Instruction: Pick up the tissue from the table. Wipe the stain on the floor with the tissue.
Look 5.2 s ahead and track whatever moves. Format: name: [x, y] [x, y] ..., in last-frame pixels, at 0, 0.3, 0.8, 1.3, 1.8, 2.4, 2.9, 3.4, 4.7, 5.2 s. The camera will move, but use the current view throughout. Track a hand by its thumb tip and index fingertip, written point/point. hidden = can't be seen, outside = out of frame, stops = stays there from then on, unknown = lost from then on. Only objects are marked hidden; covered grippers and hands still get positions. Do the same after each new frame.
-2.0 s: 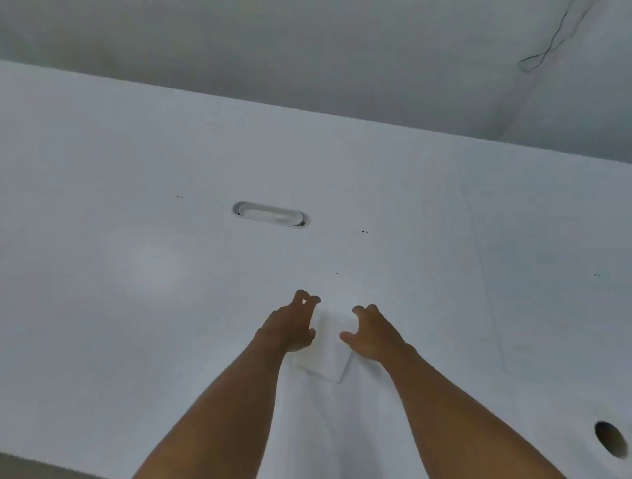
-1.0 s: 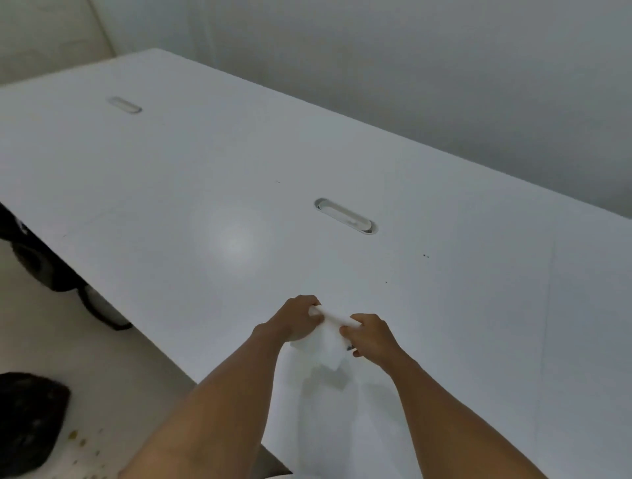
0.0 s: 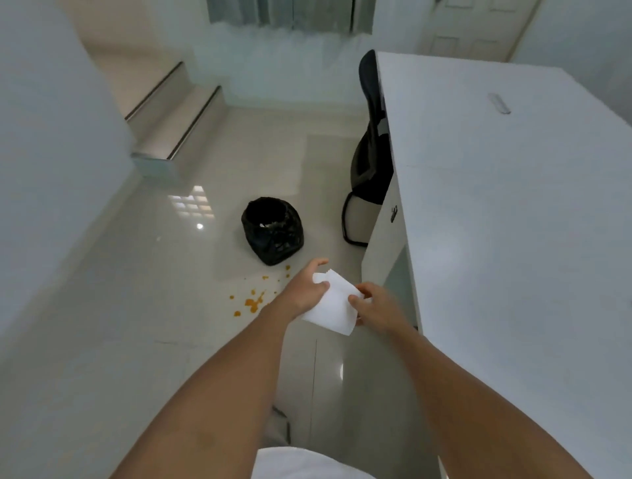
white paper tissue: [334, 302] [287, 275] [262, 245] [268, 288] [276, 301] [280, 308] [283, 313] [282, 310] [276, 311] [276, 312]
left hand: [325, 282]/[330, 260] [282, 256]/[294, 247] [253, 234]/[254, 237] [262, 280]/[261, 281] [270, 294]/[269, 296] [274, 301]/[273, 302] [279, 307]/[281, 302] [269, 313]/[265, 304] [256, 339]/[239, 323] [255, 339]/[239, 322]
right hand: [353, 297]/[352, 297] [303, 274]/[305, 274] [271, 235]/[271, 236] [274, 283]/[271, 283] [282, 295]/[280, 296] [286, 302]/[286, 302] [289, 311]/[287, 303] [277, 320]/[281, 306] [267, 328]/[271, 313] [265, 324]/[270, 310]

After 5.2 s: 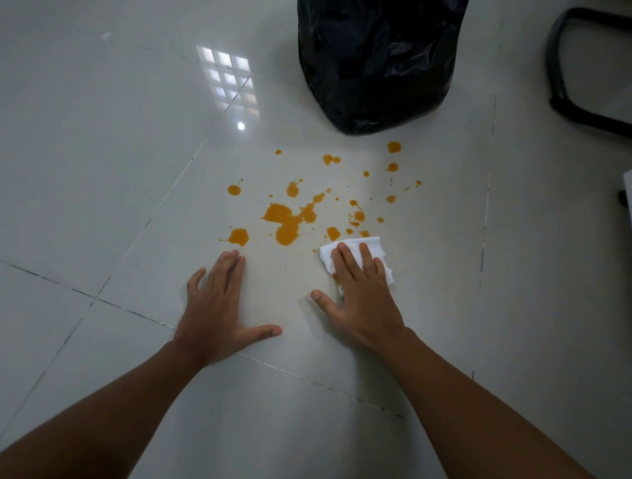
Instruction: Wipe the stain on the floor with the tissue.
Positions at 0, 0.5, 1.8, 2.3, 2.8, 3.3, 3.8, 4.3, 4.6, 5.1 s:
white paper tissue: [355, 259] [354, 286] [351, 285] [368, 273] [390, 269] [339, 290] [393, 278] [311, 274] [271, 266] [238, 242]
left hand: [278, 326]/[239, 263] [277, 324]/[238, 263] [276, 325]/[238, 263] [276, 325]/[239, 263] [276, 324]/[238, 261] [275, 323]/[237, 261] [272, 323]/[236, 259] [229, 301]/[185, 249] stops
right hand: [315, 290]/[336, 248] [322, 323]/[334, 279] [319, 324]/[348, 276] [341, 307]/[370, 265] [363, 289]/[397, 255] [307, 337]/[322, 290] [358, 320]/[384, 273] [293, 335]/[299, 275] [264, 323]/[258, 272] [216, 300]/[224, 253]

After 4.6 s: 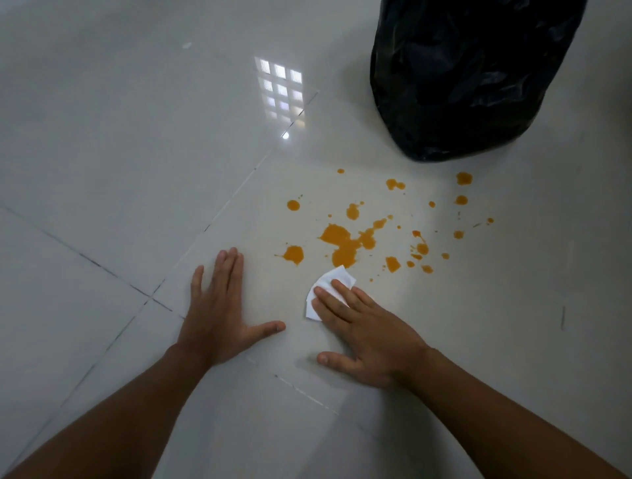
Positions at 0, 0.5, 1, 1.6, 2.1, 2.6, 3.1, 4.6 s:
white paper tissue: [330, 292] [297, 262] [287, 247] [280, 209] [292, 186] [317, 164] [362, 162] [439, 249]
left hand: [282, 322]/[238, 258] [280, 321]/[239, 262] [282, 321]/[241, 260] [282, 320]/[240, 260] [283, 322]/[241, 261] [284, 323]/[241, 261] [283, 324]/[243, 261] [316, 323]/[278, 249]
right hand: [317, 355]/[314, 296] [270, 321]/[280, 270] [263, 293]/[269, 250] [256, 239]/[268, 204] [266, 208]/[284, 178] [291, 184]/[309, 159] [331, 175]/[355, 154] [397, 266]/[432, 238]

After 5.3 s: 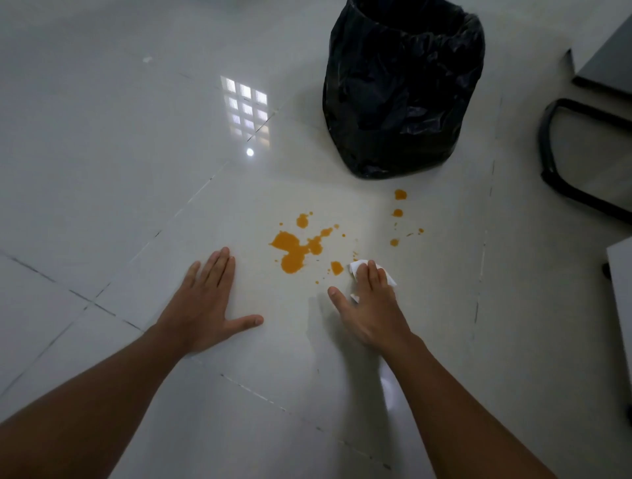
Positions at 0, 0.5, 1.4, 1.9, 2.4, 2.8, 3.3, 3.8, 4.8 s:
white paper tissue: [370, 276] [370, 250] [336, 251] [327, 276] [322, 290] [318, 286] [295, 287] [395, 284] [332, 340]
right hand: [332, 289]/[364, 260] [333, 269]/[368, 238] [297, 282]/[326, 243] [288, 309]/[314, 267] [344, 321]/[339, 282] [329, 302]/[321, 272] [309, 299]/[290, 291] [399, 299]/[394, 282] [351, 376]/[330, 348]

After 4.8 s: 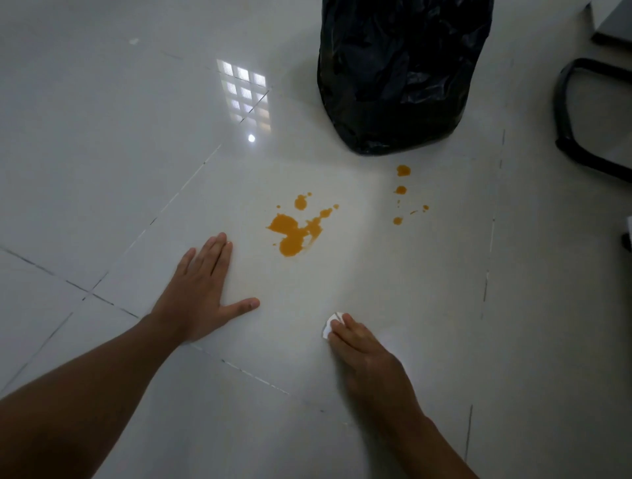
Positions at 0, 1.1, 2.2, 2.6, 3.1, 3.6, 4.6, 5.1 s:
white paper tissue: [334, 325] [440, 215] [416, 202] [408, 197] [420, 207] [361, 212] [401, 208] [327, 208]
left hand: [253, 298]/[226, 242] [250, 237]/[235, 202] [257, 258]/[238, 210] [256, 257]/[238, 211] [256, 256]/[239, 210] [258, 252]/[238, 207] [258, 256]/[237, 206] [259, 263]/[237, 204]
right hand: [354, 361]/[332, 333] [437, 220]/[439, 213] [392, 217]/[376, 198] [420, 200]/[411, 185] [435, 227]/[420, 202] [369, 227]/[359, 212] [401, 211]/[404, 207] [336, 217]/[327, 206]

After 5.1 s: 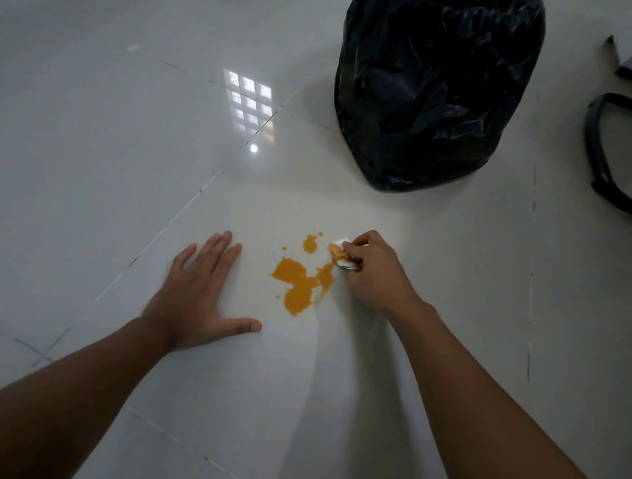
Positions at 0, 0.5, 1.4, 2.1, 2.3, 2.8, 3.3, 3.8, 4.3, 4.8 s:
white paper tissue: [342, 254] [298, 286] [299, 259] [311, 245] [312, 246] [301, 240] [294, 234] [265, 266] [290, 250] [316, 244]
left hand: [258, 322]/[236, 245] [258, 331]/[235, 245] [257, 332]/[235, 246] [257, 329]/[235, 245] [257, 327]/[234, 245] [258, 328]/[234, 245] [256, 326]/[229, 241] [256, 330]/[228, 241] [252, 347]/[228, 253] [249, 346]/[223, 260]
right hand: [352, 265]/[342, 251] [309, 295]/[298, 291] [299, 263]/[301, 260] [312, 247]/[319, 254] [320, 248]/[317, 244] [307, 232]/[303, 230] [302, 229]/[291, 225] [266, 261]/[264, 257] [294, 245]/[294, 241] [325, 246]/[316, 240]

